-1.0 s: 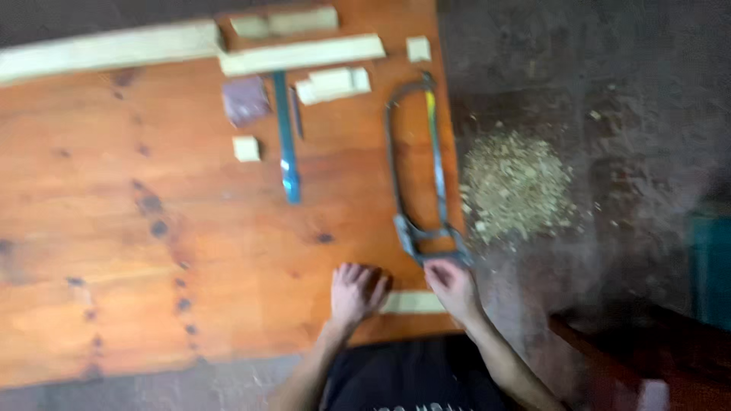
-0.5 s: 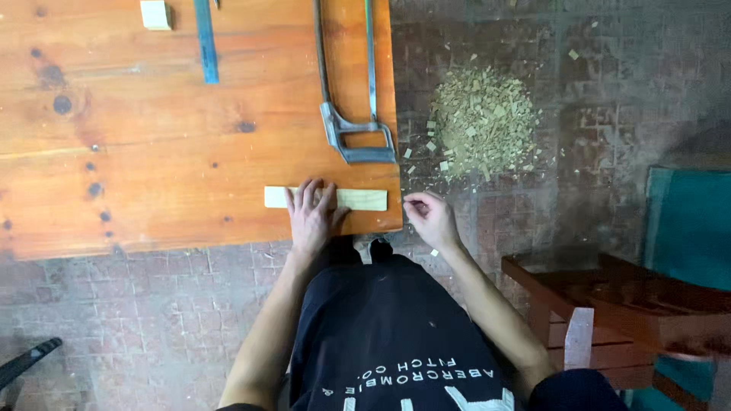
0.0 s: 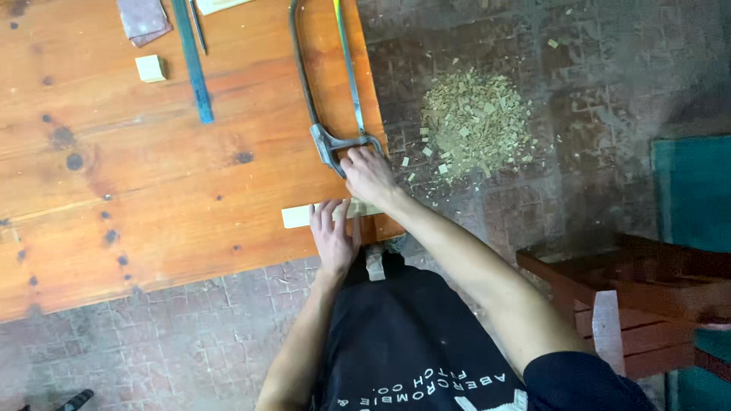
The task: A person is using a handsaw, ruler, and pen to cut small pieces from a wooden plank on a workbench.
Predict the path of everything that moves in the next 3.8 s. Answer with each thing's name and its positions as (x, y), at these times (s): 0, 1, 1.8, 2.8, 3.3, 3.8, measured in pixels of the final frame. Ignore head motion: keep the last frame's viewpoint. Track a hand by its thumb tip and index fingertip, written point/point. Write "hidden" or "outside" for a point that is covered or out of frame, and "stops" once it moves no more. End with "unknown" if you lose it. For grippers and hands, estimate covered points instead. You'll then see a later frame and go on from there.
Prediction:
metal-framed hacksaw: (335, 82) (334, 84) (381, 110) (434, 178) (427, 186) (429, 186)
short pale wooden plank: (333, 211) (336, 211) (349, 203) (371, 194) stops
left hand: (361, 213)/(349, 199) (439, 226)/(433, 222) (368, 211)/(364, 192) (400, 198)/(393, 177) (397, 202)/(394, 178) (396, 198)/(388, 184)
right hand: (347, 175)/(345, 164) (337, 187)/(343, 156) (397, 207)/(404, 196) (444, 248)/(450, 257) (430, 253)/(430, 262) (432, 253)/(432, 256)

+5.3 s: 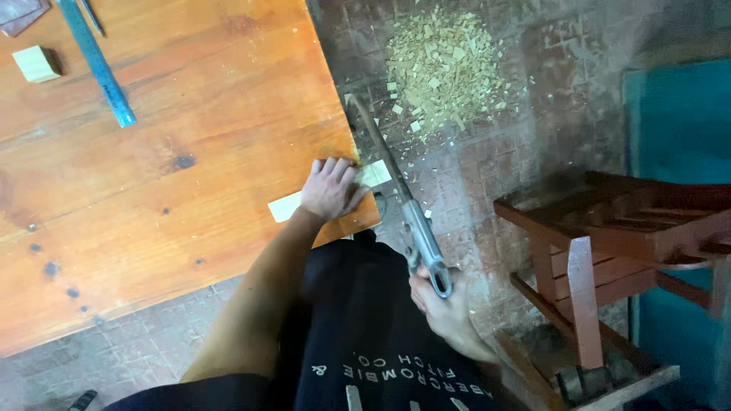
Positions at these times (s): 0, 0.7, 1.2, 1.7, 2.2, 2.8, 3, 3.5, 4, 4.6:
metal-framed hacksaw: (403, 200) (395, 187) (406, 195) (391, 172) (376, 137) (404, 216) (415, 217) (407, 217) (407, 215) (412, 217)
right hand: (409, 271)/(417, 288) (398, 256)/(401, 262) (415, 264)/(419, 280) (399, 238)/(404, 251) (378, 200)/(384, 213) (406, 305)/(419, 317) (421, 298)/(428, 301) (411, 295)/(419, 288) (435, 255)/(427, 298) (444, 255)/(433, 298)

